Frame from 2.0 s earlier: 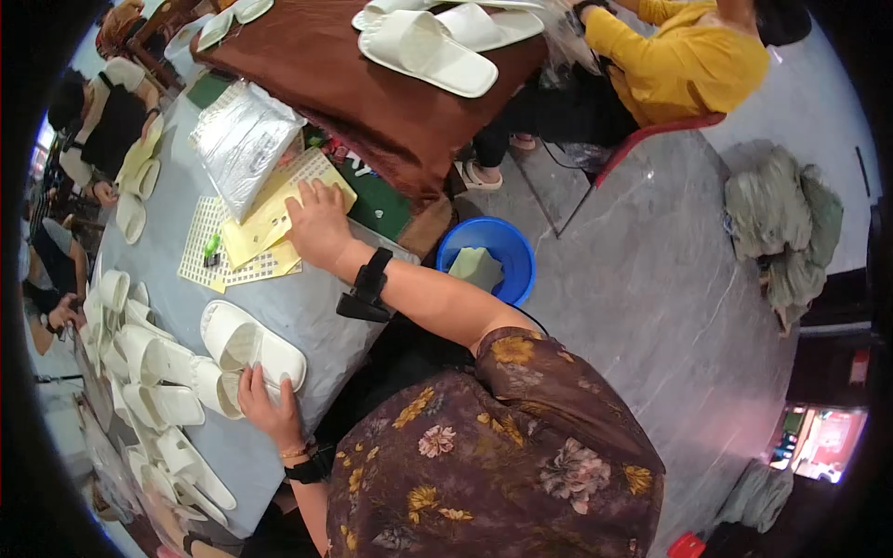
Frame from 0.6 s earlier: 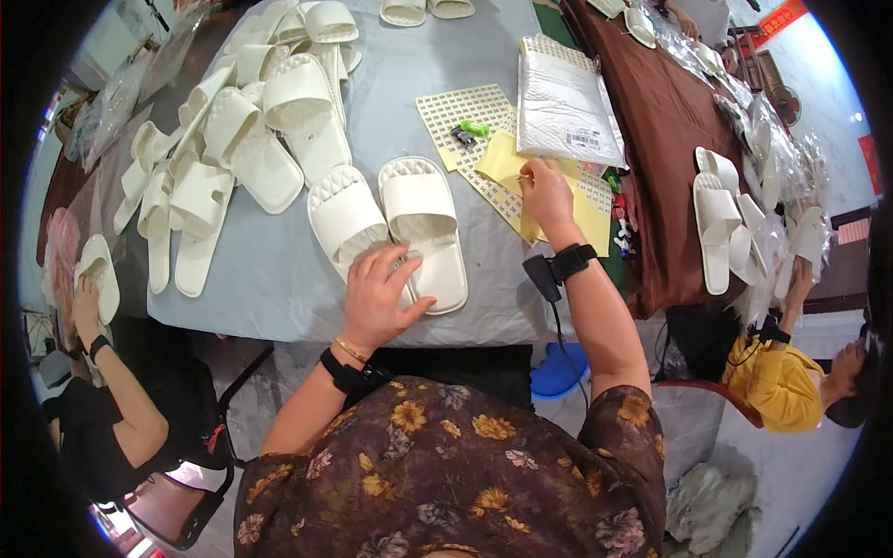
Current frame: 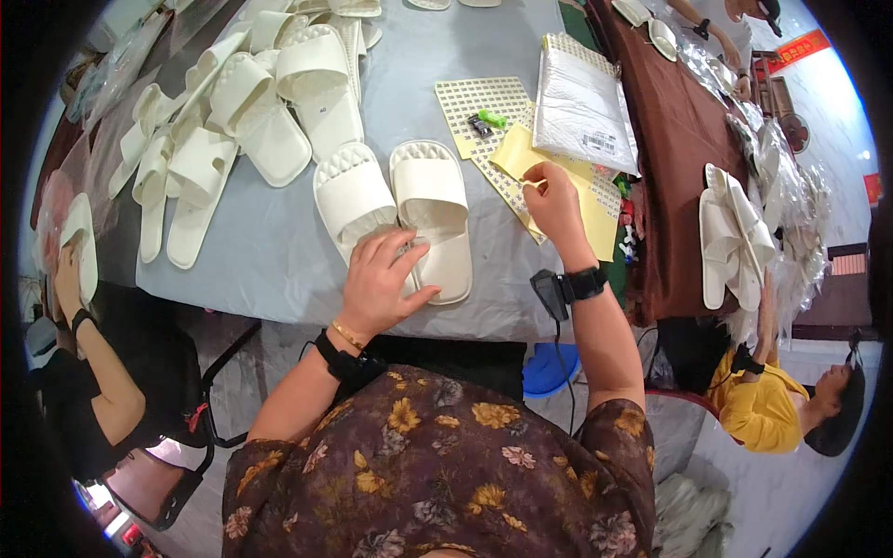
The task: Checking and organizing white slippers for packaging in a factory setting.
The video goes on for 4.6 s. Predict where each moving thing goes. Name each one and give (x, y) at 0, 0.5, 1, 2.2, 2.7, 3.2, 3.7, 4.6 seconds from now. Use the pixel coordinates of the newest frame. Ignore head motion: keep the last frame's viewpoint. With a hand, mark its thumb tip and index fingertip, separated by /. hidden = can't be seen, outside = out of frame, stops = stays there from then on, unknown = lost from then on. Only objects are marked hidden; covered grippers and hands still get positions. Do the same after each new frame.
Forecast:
white left-foot slipper: (357, 206) (357, 206) (357, 206) (357, 206) (357, 206) (357, 206) (357, 206) (277, 144)
white right-foot slipper: (433, 219) (433, 219) (433, 219) (433, 219) (433, 219) (433, 219) (433, 219) (343, 171)
left hand: (433, 287)/(423, 246) (434, 285)/(424, 246) (432, 286)/(434, 248) (433, 285)/(431, 245) (430, 285)/(434, 248) (437, 284)/(438, 243) (410, 266)/(399, 233) (328, 189)/(291, 151)
right hand: (529, 184)/(529, 179) (451, 246)/(449, 242) (448, 243)/(447, 240) (447, 225)/(452, 223) (451, 228)/(456, 228) (453, 228)/(455, 228) (452, 225)/(454, 225) (468, 226)/(466, 229)

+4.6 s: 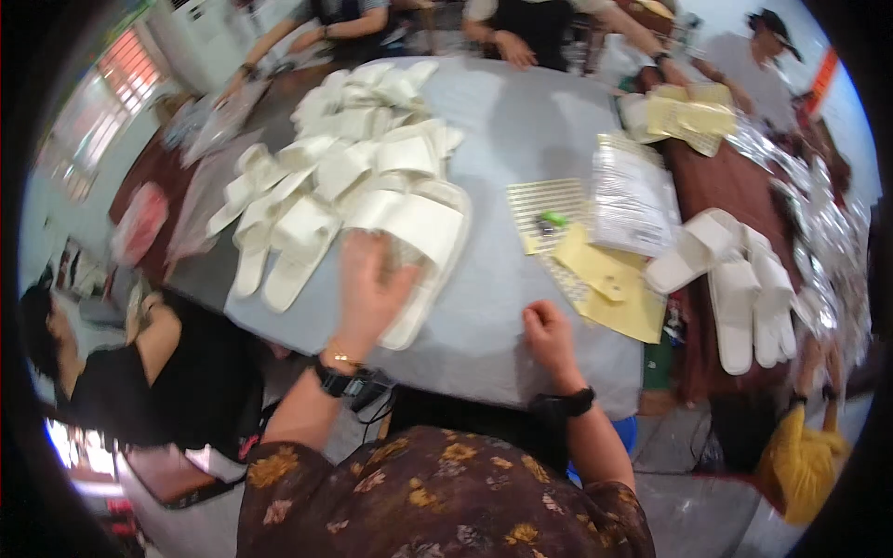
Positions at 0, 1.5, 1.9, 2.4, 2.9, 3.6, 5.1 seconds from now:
white left-foot slipper: hidden (745, 271) (772, 276) (569, 302) (487, 299) stops
white right-foot slipper: hidden (766, 279) (789, 271) (619, 249) (548, 297) stops
left hand: (410, 271)/(382, 237) (440, 338)/(433, 313) (456, 345)/(445, 320) (446, 342)/(438, 313) (452, 349)/(442, 317) (526, 369)/(535, 340) (525, 368)/(533, 340)
right hand: (525, 310)/(524, 313) (760, 261)/(761, 264) (789, 276)/(791, 278) (620, 290)/(619, 257) (563, 328)/(571, 309) (549, 329)/(554, 329) (588, 292)/(589, 286)

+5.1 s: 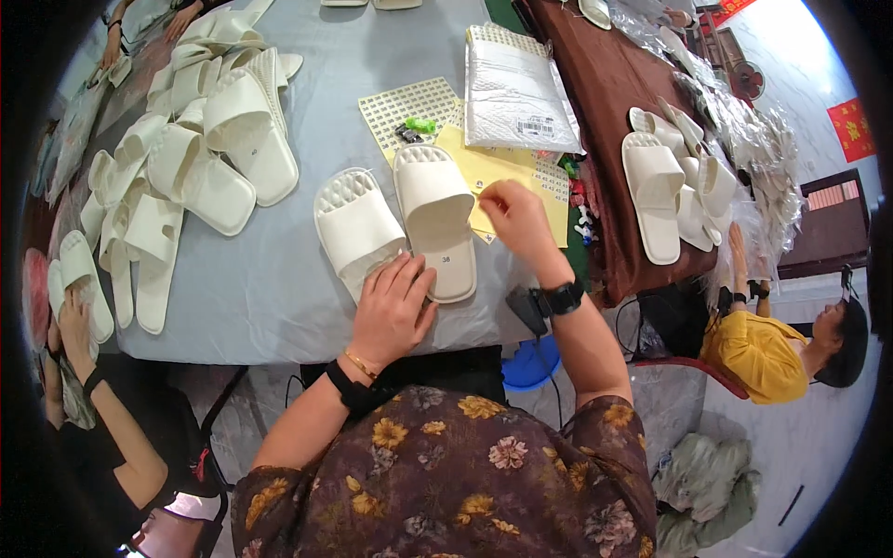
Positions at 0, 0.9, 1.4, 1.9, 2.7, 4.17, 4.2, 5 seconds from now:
left hand: (429, 305)/(431, 272) (433, 307)/(433, 273) (433, 302)/(437, 270) (434, 303)/(440, 272) (435, 300)/(440, 271) (436, 303)/(439, 273) (435, 304)/(439, 273) (441, 248)/(417, 204)
right hand: (485, 204)/(484, 196) (455, 262)/(455, 255) (458, 255)/(458, 252) (453, 252)/(457, 249) (461, 244)/(463, 240) (471, 229)/(478, 220) (475, 228)/(482, 218) (480, 237)/(494, 207)

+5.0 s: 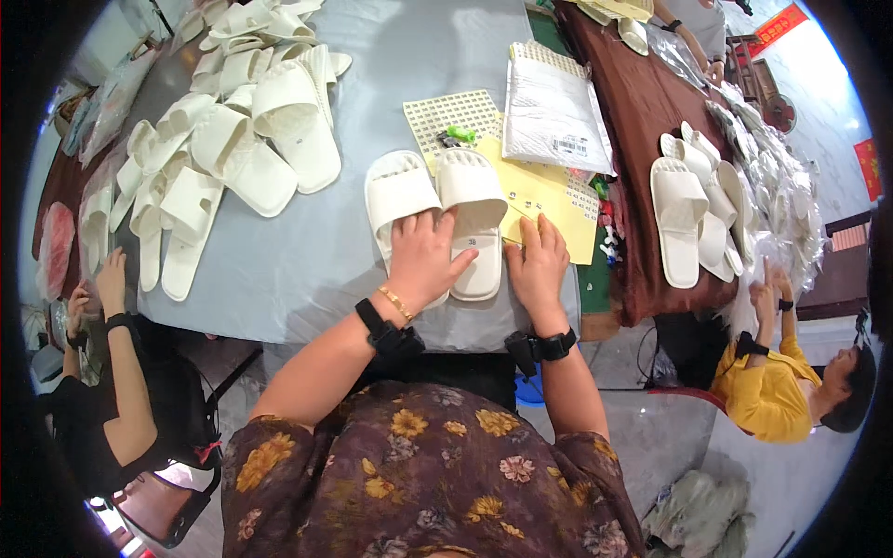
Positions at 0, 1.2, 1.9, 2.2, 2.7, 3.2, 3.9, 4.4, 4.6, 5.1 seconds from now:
white left-foot slipper: (403, 216) (312, 198) (236, 133) (247, 131) (247, 131) (247, 131) (247, 131) (247, 131) (247, 131) hidden
white right-foot slipper: (473, 223) (377, 235) hidden hidden hidden hidden hidden hidden hidden hidden
white left-foot slipper: (679, 220) (679, 220) (679, 220) (677, 219) (724, 195) (782, 201) (366, 289) (352, 278) (357, 235) (391, 235)
white right-foot slipper: hidden hidden (737, 258) (737, 258) (747, 203) (811, 192) (399, 229) (430, 236) (480, 213) (495, 233)
left hand: (472, 252)/(453, 208) (306, 215)/(344, 189) (211, 154)/(201, 138) (244, 193)/(232, 164) (296, 261)/(290, 232) (368, 289)/(366, 253) (327, 261)/(312, 237) (330, 242)/(305, 212) (339, 198)/(312, 165) (374, 222)/(344, 186)
right hand: (510, 247)/(526, 220) (513, 247)/(528, 220) (572, 240)/(590, 220) (696, 220)/(717, 213) (743, 199)/(737, 202) (796, 197)/(788, 187) (443, 248)/(453, 224) (456, 227)/(466, 224) (512, 208)/(519, 206) (533, 243)/(544, 235)

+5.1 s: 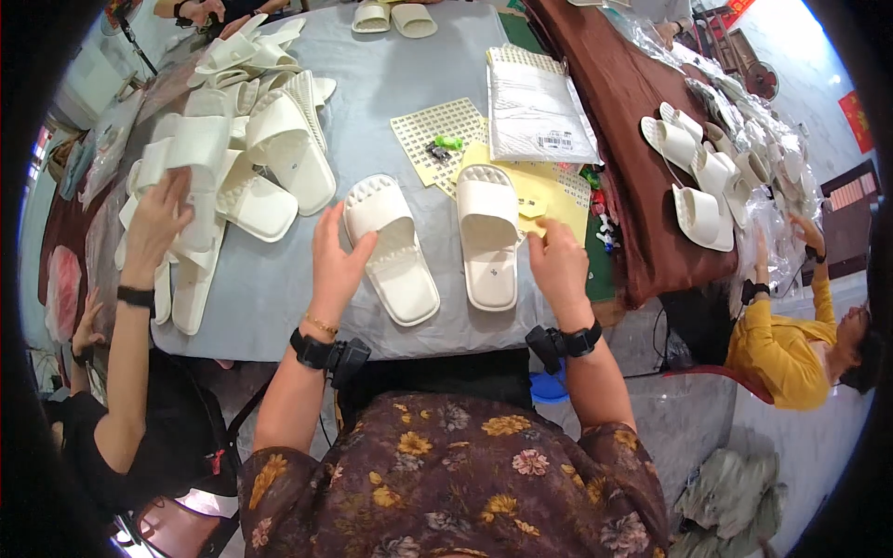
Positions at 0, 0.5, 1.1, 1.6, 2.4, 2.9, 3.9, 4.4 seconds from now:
small size sticker: (494, 271) (494, 271) hidden hidden hidden hidden (473, 290) (477, 298)
left hand: (372, 237)/(340, 206) (432, 313)/(428, 278) (476, 322)/(481, 297) (473, 315)/(479, 296) (475, 315)/(481, 295) (476, 315)/(482, 296) (467, 296)/(468, 293) (475, 304)/(475, 300)
right hand: (528, 240)/(538, 231) (525, 244)/(525, 237) (499, 279)/(499, 270) (501, 283)/(502, 272) (501, 272)/(504, 269) (507, 275)/(510, 273) (483, 295)/(486, 291) (490, 302)/(493, 302)

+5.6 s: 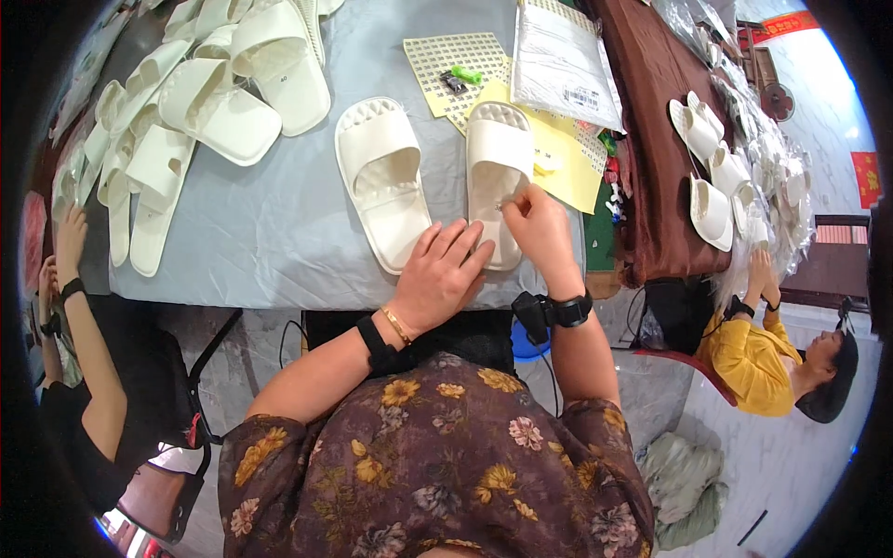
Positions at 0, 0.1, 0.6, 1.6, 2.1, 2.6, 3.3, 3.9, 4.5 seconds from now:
white left-foot slipper: (384, 181) (384, 181) (384, 181) (383, 165) (424, 166) (325, 138) (330, 133) (375, 178) (360, 190)
white right-foot slipper: (500, 181) (500, 181) (500, 181) (500, 181) (497, 183) (438, 166) (405, 146) (447, 194) (452, 203)
left hand: (475, 278)/(490, 244) (476, 278)/(490, 245) (474, 271)/(486, 239) (445, 209)/(433, 161) (491, 210)/(474, 166) (386, 185)/(390, 153) (386, 190)/(367, 137) (314, 180)/(374, 156) (336, 195)/(378, 189)
right hand: (506, 204)/(518, 208) (505, 203)/(518, 208) (513, 194)/(524, 202) (527, 209)/(538, 194) (527, 208)/(539, 194) (528, 209)/(540, 194) (533, 209)/(542, 193) (545, 210)/(551, 196) (466, 233)/(487, 180)

